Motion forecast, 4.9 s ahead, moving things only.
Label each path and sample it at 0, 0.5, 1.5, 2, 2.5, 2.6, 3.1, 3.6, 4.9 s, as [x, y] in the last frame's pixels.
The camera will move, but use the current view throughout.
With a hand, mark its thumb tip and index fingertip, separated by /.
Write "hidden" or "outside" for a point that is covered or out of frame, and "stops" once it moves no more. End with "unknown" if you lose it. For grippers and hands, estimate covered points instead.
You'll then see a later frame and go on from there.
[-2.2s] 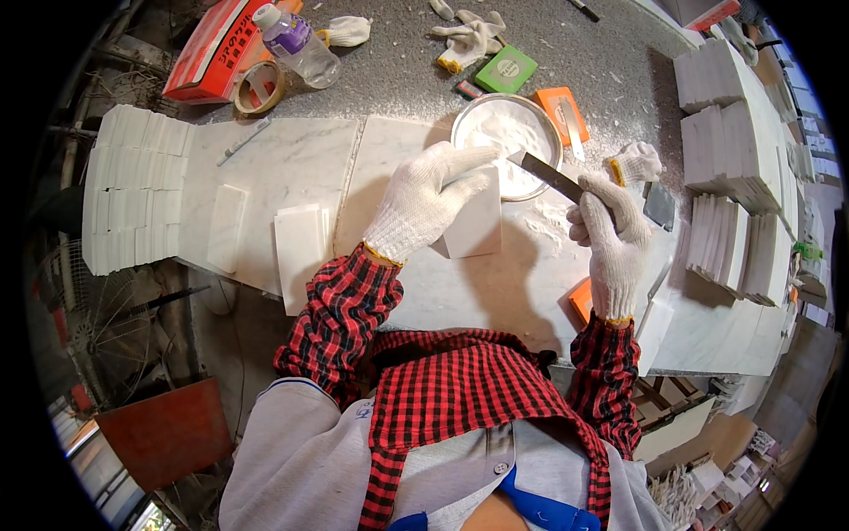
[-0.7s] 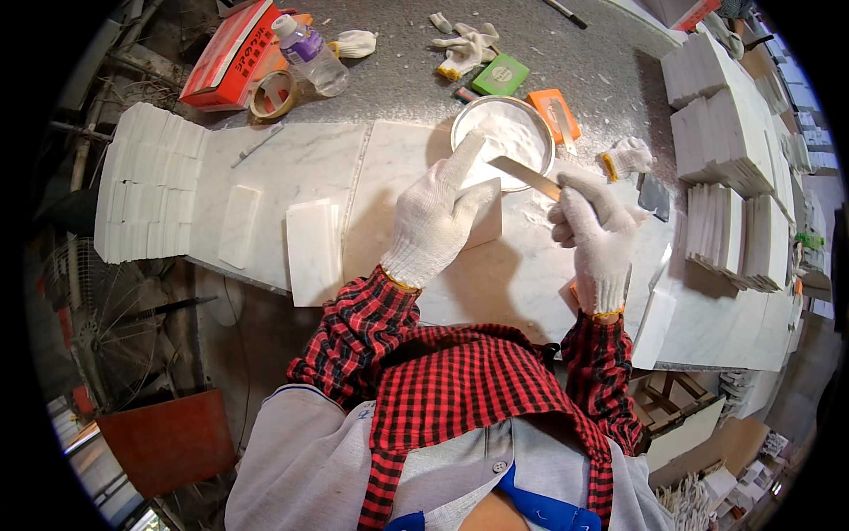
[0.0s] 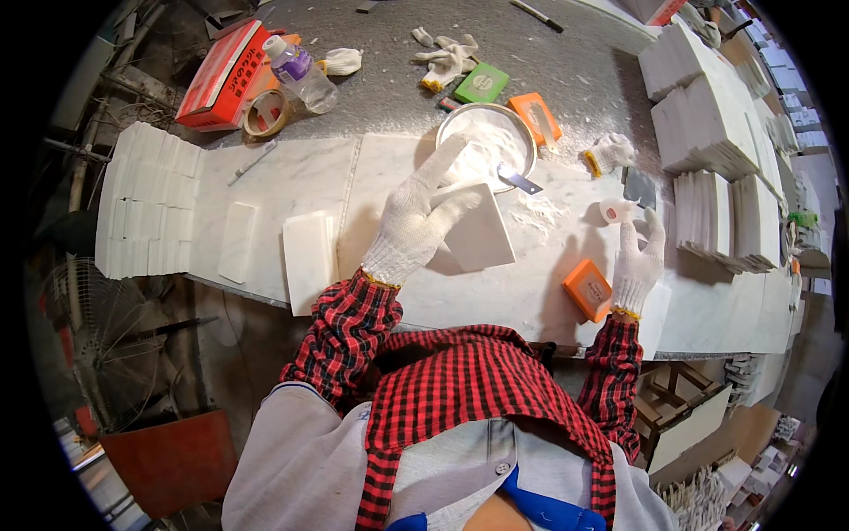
white marble tile: [475, 228] [490, 253] [501, 269] [501, 268] [502, 269] [499, 268] [499, 267] [498, 266] [477, 232]
small plastic glue bottle: [614, 211] [619, 218] [572, 280] [572, 278] [573, 276] [576, 280] [572, 280] [584, 277] [600, 219]
left hand: [473, 201]/[458, 139] [489, 232]/[473, 165] [498, 248]/[492, 181] [499, 248]/[492, 182] [499, 250]/[495, 184] [498, 249]/[495, 184] [501, 255]/[501, 189] [498, 251]/[496, 187] [454, 181]/[434, 160]
right hand: [622, 220]/[643, 208] [613, 220]/[617, 207] [580, 277]/[572, 272] [580, 273]/[572, 271] [581, 275]/[574, 269] [584, 278]/[575, 268] [578, 281]/[569, 266] [594, 279]/[583, 262] [475, 287]/[502, 222]

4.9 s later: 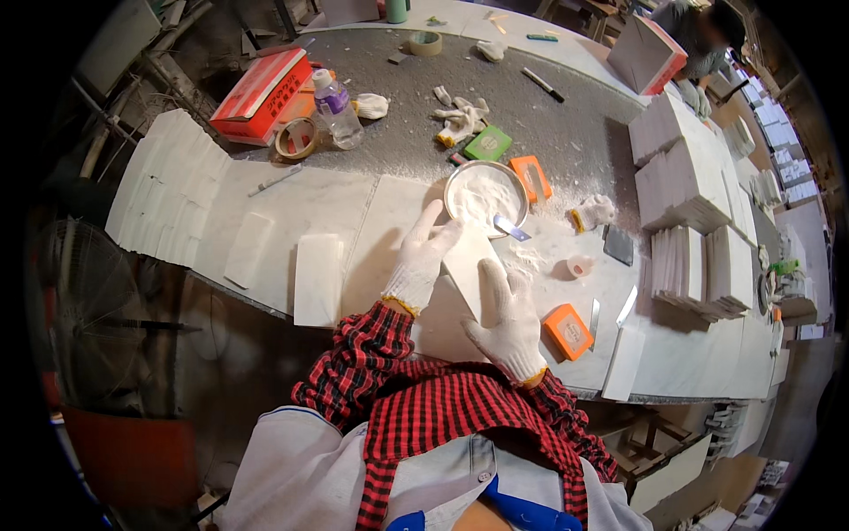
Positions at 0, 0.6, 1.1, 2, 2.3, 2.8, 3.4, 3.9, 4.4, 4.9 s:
white marble tile: [471, 269] [504, 229] [449, 267] [440, 247] [446, 233] [446, 217] [429, 298] [435, 301] stops
flat metal scraper blade: [511, 228] [511, 228] [511, 228] [515, 219] [510, 205] [523, 228] [518, 252] [477, 288] [467, 286] [466, 290]
left hand: [456, 223]/[439, 206] [423, 258]/[427, 249] [437, 242]/[444, 231] [435, 221]/[431, 204] [446, 206]/[438, 181] [452, 205]/[453, 179] [449, 305]/[439, 254] [442, 323]/[445, 258] [444, 318]/[451, 269] [444, 317]/[453, 274]
right hand: [465, 318]/[493, 262] [527, 222]/[486, 233] [470, 298]/[503, 245] [533, 228]/[529, 220] [532, 221]/[529, 212] [536, 247]/[539, 234] [537, 272]/[532, 271] [505, 293]/[500, 286] [489, 294]/[481, 281] [491, 300]/[479, 289]

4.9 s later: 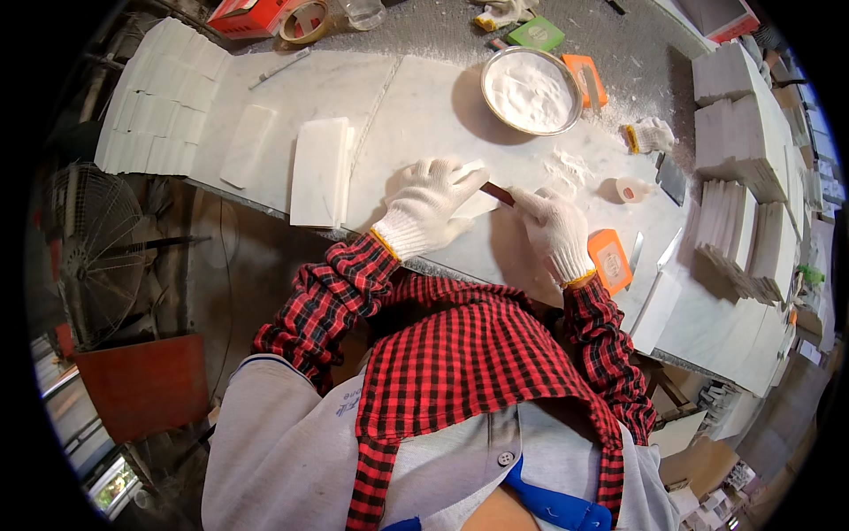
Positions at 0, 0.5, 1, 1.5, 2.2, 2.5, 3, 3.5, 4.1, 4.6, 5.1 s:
white marble tile: [464, 199] [466, 199] [456, 198] [446, 197] [448, 196] [452, 198] [446, 186] [450, 177] [451, 188] [452, 187] [445, 181]
flat metal scraper blade: [497, 192] [495, 197] [531, 202] [553, 212] [560, 208] [543, 226] [539, 221] [526, 184] [490, 173] [489, 169] [487, 183]
left hand: [467, 222]/[483, 173] [470, 221]/[486, 175] [474, 221]/[469, 166] [485, 238]/[467, 174] [481, 244]/[467, 173] [456, 235]/[452, 177] [439, 204]/[451, 166] [447, 194]/[455, 167] [450, 202]/[455, 182] [451, 200]/[455, 180] [447, 196]/[450, 175]
right hand: [525, 210]/[512, 195] [518, 214]/[513, 205] [543, 228]/[543, 217] [560, 243]/[559, 238] [572, 234]/[567, 231] [552, 243]/[554, 234] [542, 235]/[552, 239] [536, 203]/[518, 199] [501, 196]/[481, 176] [499, 192]/[481, 173] [498, 206]/[479, 182]

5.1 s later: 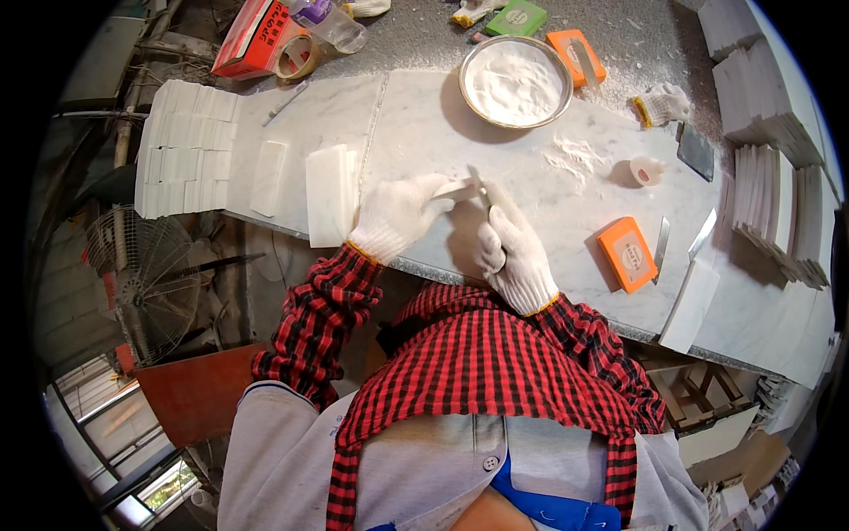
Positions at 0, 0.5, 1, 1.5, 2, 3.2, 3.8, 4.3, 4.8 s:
white marble tile: [444, 190] [453, 209] [463, 210] [462, 212] [464, 214] [465, 207] [470, 209] [471, 202] [464, 209]
flat metal scraper blade: [479, 187] [529, 211] [471, 205] [504, 217] [514, 236] [540, 239] [486, 214] [537, 266] [548, 252]
left hand: [448, 204]/[449, 182] [440, 211]/[461, 198] [442, 204]/[454, 204] [445, 209]/[458, 207] [439, 207]/[452, 205] [442, 206]/[460, 197] [442, 207]/[461, 200] [467, 216]/[458, 192] [487, 229]/[471, 201]
right hand: [494, 209]/[478, 185] [551, 224]/[536, 221] [489, 202]/[500, 198] [515, 211]/[529, 209] [529, 229]/[536, 225] [526, 258]/[556, 250] [500, 218]/[521, 218] [527, 272]/[562, 268] [532, 261]/[546, 260]

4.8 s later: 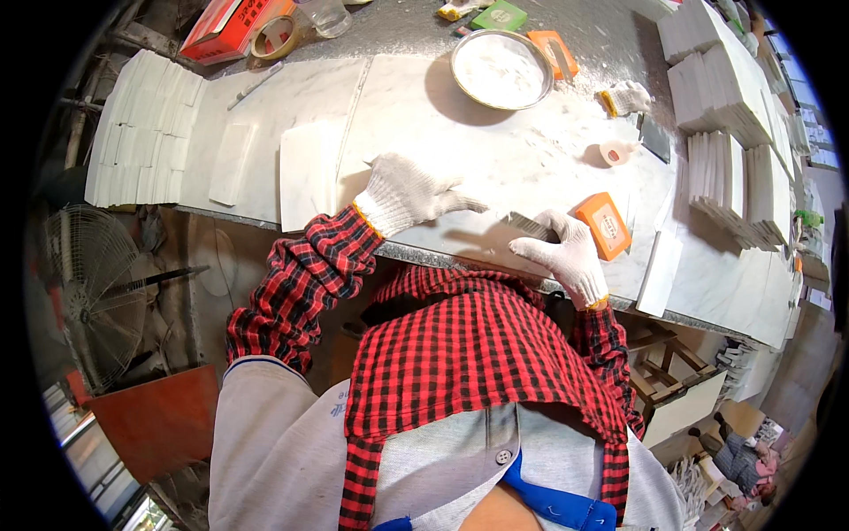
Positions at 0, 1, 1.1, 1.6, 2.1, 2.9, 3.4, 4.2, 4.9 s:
white marble tile: [444, 190] [444, 195] [445, 195] [432, 208] [452, 173] [453, 198] [447, 167] [450, 158] [453, 150]
flat metal scraper blade: [531, 227] [483, 186] [484, 185] [564, 241] [552, 211] [547, 172] [518, 101] [509, 101] [504, 93]
left hand: [470, 208]/[451, 182] [447, 199]/[452, 188] [447, 200]/[453, 187] [451, 227]/[470, 187] [459, 198]/[454, 140] [490, 165]/[441, 119] [488, 161]/[416, 96] [484, 136]/[409, 95] [489, 131]/[409, 96]
right hand: [518, 235]/[527, 236] [486, 207]/[470, 182] [492, 207]/[477, 182] [573, 222]/[549, 238] [534, 236]/[541, 229] [533, 189]/[533, 187] [544, 125]/[535, 106] [536, 114]/[522, 108] [536, 120]/[524, 103]

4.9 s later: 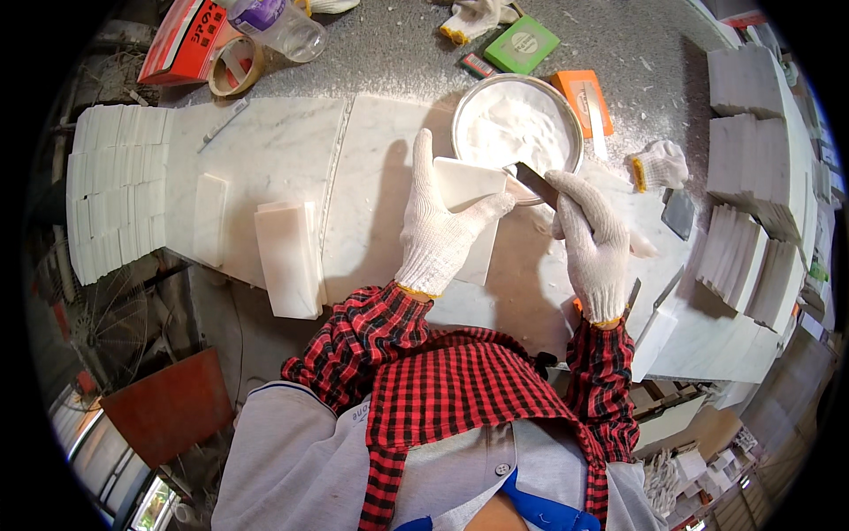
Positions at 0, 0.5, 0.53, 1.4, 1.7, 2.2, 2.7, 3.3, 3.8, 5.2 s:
white marble tile: [470, 219] [468, 224] [467, 225] [461, 226] [462, 223] [454, 251] [461, 290] [466, 289] [475, 298] [453, 283]
small plastic glue bottle: [641, 246] [641, 246] [641, 246] [641, 246] [641, 246] [641, 246] [641, 246] [624, 276] [585, 343] [590, 327]
left hand: [510, 204]/[422, 141] [502, 204]/[421, 142] [501, 204]/[421, 142] [499, 209]/[419, 143] [499, 208]/[420, 138] [496, 232]/[431, 152] [502, 277]/[466, 185] [506, 281]/[467, 189] [521, 297]/[483, 196] [509, 287]/[450, 178]
right hand: [564, 203]/[553, 178] [566, 209]/[560, 182] [567, 210]/[561, 184] [560, 214]/[552, 188] [563, 217]/[559, 186] [544, 193]/[560, 154] [630, 251]/[653, 235] [621, 276]/[623, 254] [600, 330]/[591, 307] [605, 319]/[595, 291]

